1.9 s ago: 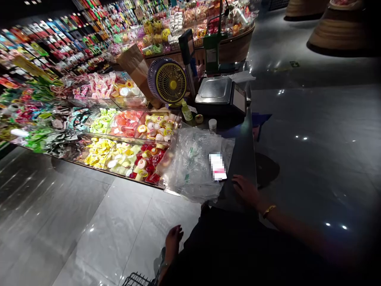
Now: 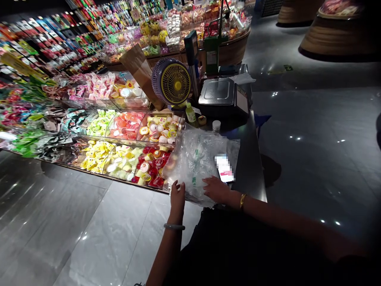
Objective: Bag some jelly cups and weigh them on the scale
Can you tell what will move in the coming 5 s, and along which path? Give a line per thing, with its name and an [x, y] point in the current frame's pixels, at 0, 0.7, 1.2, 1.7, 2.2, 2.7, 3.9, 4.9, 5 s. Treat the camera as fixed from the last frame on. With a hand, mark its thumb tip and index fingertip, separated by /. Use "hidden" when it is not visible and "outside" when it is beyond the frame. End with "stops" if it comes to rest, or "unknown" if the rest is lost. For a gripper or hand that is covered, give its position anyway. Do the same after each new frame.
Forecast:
clear plastic bag: [195, 168] [196, 165] [193, 167] [190, 176] [186, 200] [137, 206] [130, 184] [136, 178] [135, 179]
right hand: [205, 193]/[203, 190] [208, 176]/[205, 174] [195, 185]/[197, 177] [195, 177]/[194, 176] [184, 176]/[181, 176] [130, 226]/[124, 218] [117, 174]/[123, 165] [163, 162]/[166, 156] [162, 160]/[165, 153]

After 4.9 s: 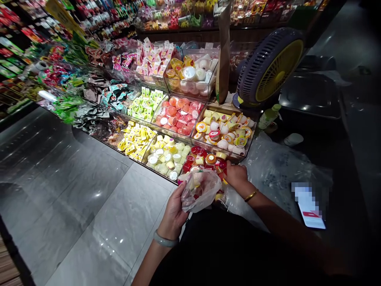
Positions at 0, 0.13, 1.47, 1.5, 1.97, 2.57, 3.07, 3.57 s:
clear plastic bag: [201, 191] [200, 192] [192, 193] [192, 193] [194, 194] [195, 191] stops
red jelly cup: hidden hidden hidden hidden hidden [222, 166] [221, 166] [207, 169]
left hand: [189, 182]/[193, 178] [188, 183]/[192, 179] [173, 187]/[178, 179] [173, 187]/[178, 179] [179, 185]/[183, 179] [179, 184]/[182, 180] [180, 184]/[183, 178] [181, 181]/[186, 178]

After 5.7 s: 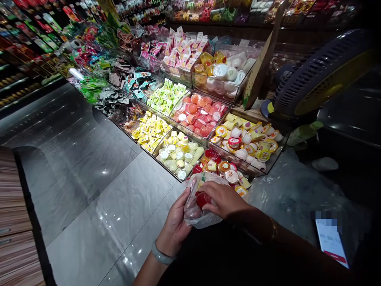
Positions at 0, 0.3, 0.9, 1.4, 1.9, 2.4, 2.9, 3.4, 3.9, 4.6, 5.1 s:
red jelly cup: [210, 153] [210, 153] [211, 160] [212, 167] hidden hidden hidden hidden hidden hidden hidden
right hand: [205, 203]/[200, 192] [213, 160]/[212, 159] [203, 159]/[203, 155] [210, 174]/[211, 168] [219, 168]/[218, 167] [215, 160]/[213, 159] [217, 159]/[216, 158] [211, 197]/[206, 182] [240, 176]/[237, 174] [216, 172]/[218, 166] [224, 168]/[219, 165]

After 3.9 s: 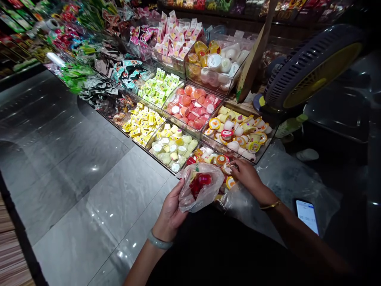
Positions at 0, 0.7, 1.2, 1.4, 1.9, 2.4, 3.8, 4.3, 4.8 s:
clear plastic bag: [201, 188] [202, 189] [201, 189] [198, 191] [196, 171] [177, 138] [176, 143] [176, 142] hidden
pale yellow jelly cup: hidden hidden [215, 160] [206, 179] hidden hidden hidden hidden hidden
yellow-lidded jelly cup: hidden hidden hidden hidden hidden hidden hidden [190, 172] [185, 142]
left hand: [186, 180]/[193, 173] [188, 184]/[194, 179] [189, 183]/[194, 176] [189, 182]/[195, 175] [179, 159]/[188, 151] [160, 131]/[166, 126] [162, 137]/[168, 131] [163, 137]/[168, 131] unknown
right hand: [231, 166]/[229, 165] [208, 164]/[210, 158] [216, 158]/[212, 156] [204, 183]/[201, 172] [212, 167]/[205, 162] [212, 159]/[208, 158] [213, 157]/[213, 157] [185, 175]/[188, 170] [185, 143]/[188, 137]

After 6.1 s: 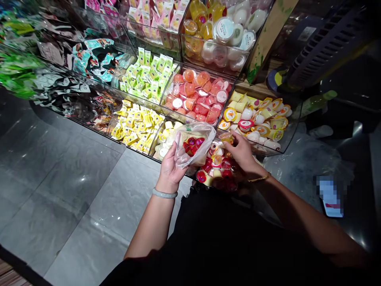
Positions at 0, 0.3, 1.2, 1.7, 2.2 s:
orange jelly cup: [226, 139] [200, 136] hidden hidden hidden
right hand: [223, 142]/[227, 131] [202, 142]/[202, 125] [219, 160]/[216, 159] [222, 157]/[220, 158] [222, 142]/[224, 141]

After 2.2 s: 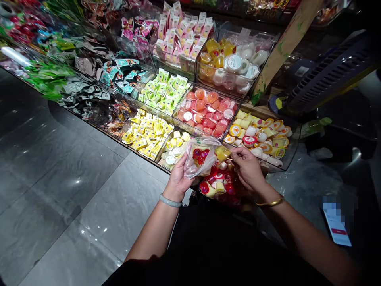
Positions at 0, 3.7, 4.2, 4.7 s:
clear plastic bag: [201, 157] outside outside outside
left hand: [188, 153]/[192, 147] outside unknown

